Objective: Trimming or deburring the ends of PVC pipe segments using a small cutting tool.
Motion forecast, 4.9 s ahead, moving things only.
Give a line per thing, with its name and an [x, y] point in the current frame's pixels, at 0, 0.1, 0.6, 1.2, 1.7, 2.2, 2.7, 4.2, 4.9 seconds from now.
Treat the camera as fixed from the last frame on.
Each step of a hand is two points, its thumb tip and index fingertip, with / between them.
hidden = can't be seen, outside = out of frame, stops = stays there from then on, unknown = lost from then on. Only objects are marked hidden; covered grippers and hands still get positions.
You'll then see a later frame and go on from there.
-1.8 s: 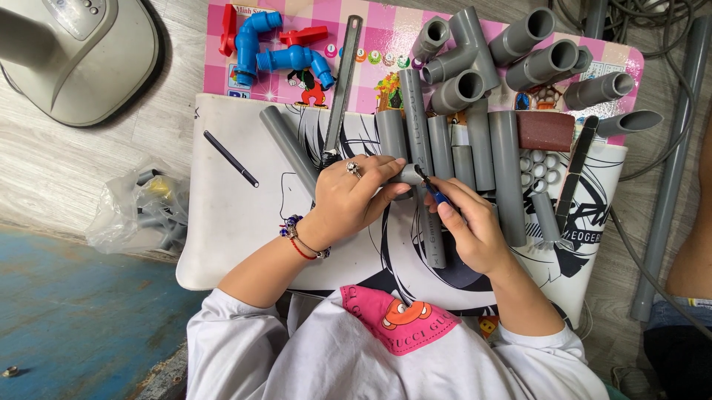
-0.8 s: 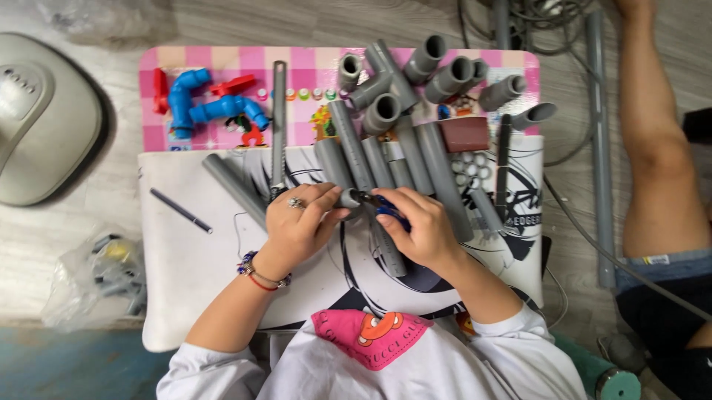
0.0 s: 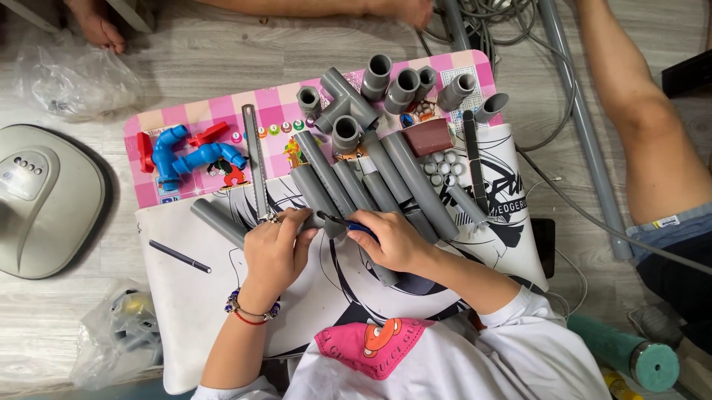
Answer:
short gray PVC pipe with angled end: [300, 221] [299, 222] [298, 223] [301, 244] [287, 239] [282, 241] [281, 241] [294, 228] [301, 232]
left hand: [316, 228]/[310, 210] [317, 226]/[312, 209] [305, 218]/[313, 211] [301, 212]/[314, 228] [279, 208]/[290, 228] [282, 215]/[287, 233] [283, 212]/[286, 236] [317, 229]/[304, 213] [317, 235]/[314, 217]
right hand: [350, 231]/[347, 227] [351, 229]/[347, 226] [350, 229]/[349, 218] [340, 249]/[350, 213] [349, 231]/[349, 219] [346, 234]/[345, 223] [346, 236]/[345, 225] [356, 238]/[344, 227] [353, 238]/[339, 219]

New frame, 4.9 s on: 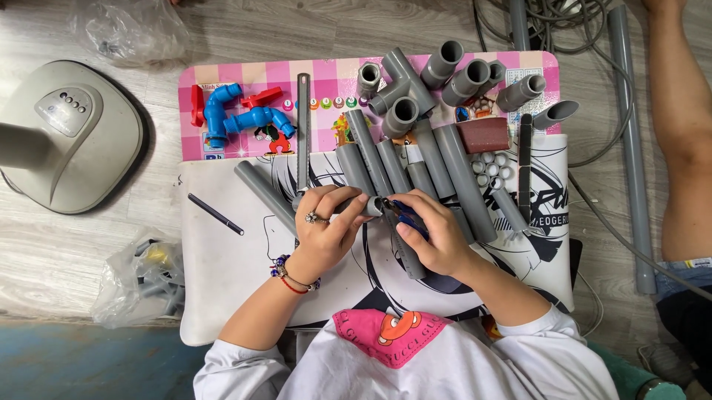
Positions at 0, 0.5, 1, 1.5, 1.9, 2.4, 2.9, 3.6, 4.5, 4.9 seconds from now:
blue-handled cutting pliers: [406, 216] [406, 212] [407, 208] [405, 210] [420, 213] [399, 216] [402, 213] [407, 217] [402, 218] [408, 212]
left hand: [369, 213]/[370, 194] [374, 208]/[375, 190] [373, 202]/[372, 180] [361, 198]/[369, 179] [353, 196]/[378, 194] [374, 217]/[373, 191] [372, 214]/[372, 190] [372, 213]/[374, 189] [363, 208]/[371, 189] [353, 196]/[379, 191]
right hand: [401, 222]/[387, 202] [402, 215]/[394, 203] [399, 213]/[398, 202] [396, 215]/[397, 202] [411, 217]/[402, 205] [406, 221]/[385, 217] [402, 218]/[387, 207] [402, 220]/[395, 212] [396, 223]/[394, 213] [397, 218]/[397, 200]

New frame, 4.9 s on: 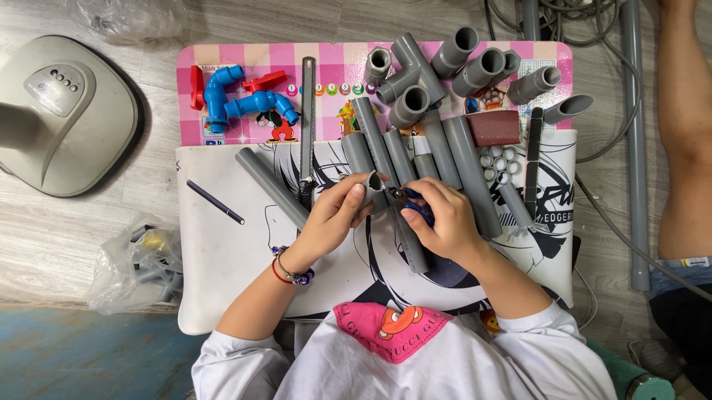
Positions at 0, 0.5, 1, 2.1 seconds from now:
left hand: [357, 185]/[385, 180] [374, 205]/[385, 175] [373, 203]/[380, 170] [364, 197]/[386, 181]

